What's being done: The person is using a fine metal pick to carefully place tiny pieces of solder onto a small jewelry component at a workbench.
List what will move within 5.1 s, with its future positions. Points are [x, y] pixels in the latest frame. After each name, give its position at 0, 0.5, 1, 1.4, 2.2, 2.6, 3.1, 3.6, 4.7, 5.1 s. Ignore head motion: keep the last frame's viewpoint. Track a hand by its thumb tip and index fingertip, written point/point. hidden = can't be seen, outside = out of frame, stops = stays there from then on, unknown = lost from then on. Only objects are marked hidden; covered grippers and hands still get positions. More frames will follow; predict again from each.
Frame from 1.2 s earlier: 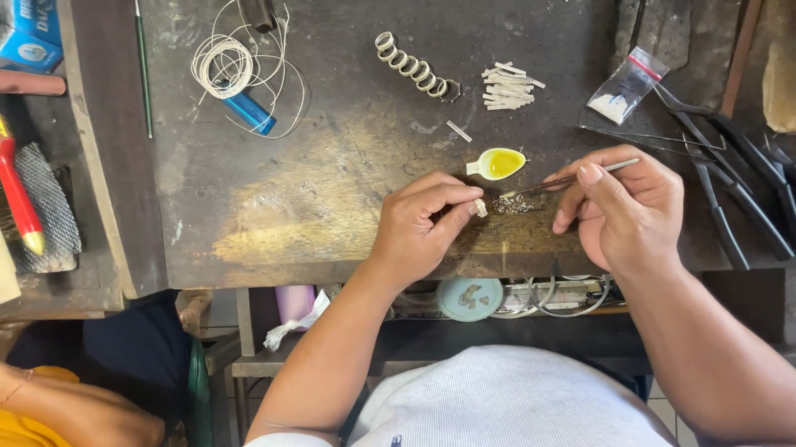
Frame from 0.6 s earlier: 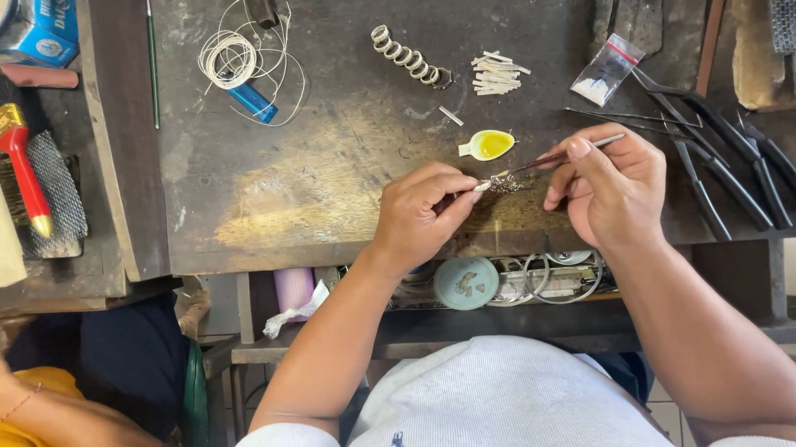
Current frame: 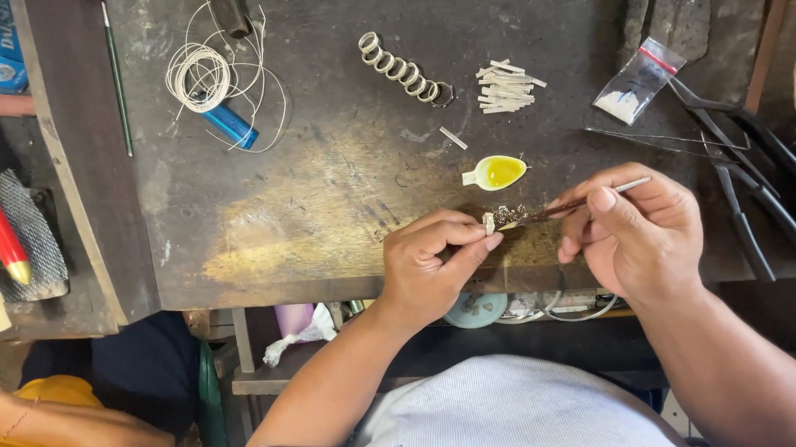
silver ring: [489, 223] [491, 221] [485, 215] [474, 204] [482, 211] [482, 211] [491, 221] stops
thin brown brush with silver end: [575, 204] [573, 204] [601, 177] [585, 168] [575, 164] [576, 164] [596, 194] [572, 202] [582, 165] [578, 166]
left hand: [497, 239]/[488, 240] [499, 237]/[489, 235] [484, 227]/[482, 224] [474, 215]/[473, 208] [474, 217]/[477, 211] [473, 216]/[476, 210] [480, 224]/[484, 219] stops
right hand: [597, 196]/[580, 199] [592, 198]/[574, 198] [614, 167]/[602, 174] [593, 156]/[585, 164] [581, 155]/[579, 157] [583, 155]/[580, 158] [616, 183]/[601, 191] [592, 191]/[577, 194] [588, 155]/[585, 159] [585, 155]/[582, 159]

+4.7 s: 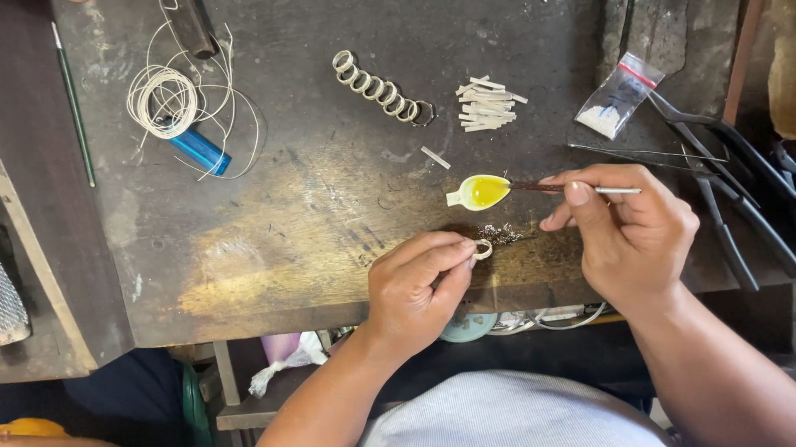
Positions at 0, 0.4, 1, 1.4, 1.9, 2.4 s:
silver ring: [481, 248] [480, 247] [462, 232] stops
thin brown brush with silver end: [567, 189] [564, 190] [558, 243] [547, 244] stops
left hand: [469, 251]/[474, 249] [467, 248]/[472, 246] [456, 241]/[461, 239] stops
right hand: [573, 179]/[570, 182] [570, 180]/[567, 182] [560, 243]/[557, 239] [551, 241]/[548, 240] [549, 245]/[548, 242] [549, 247]/[546, 246]

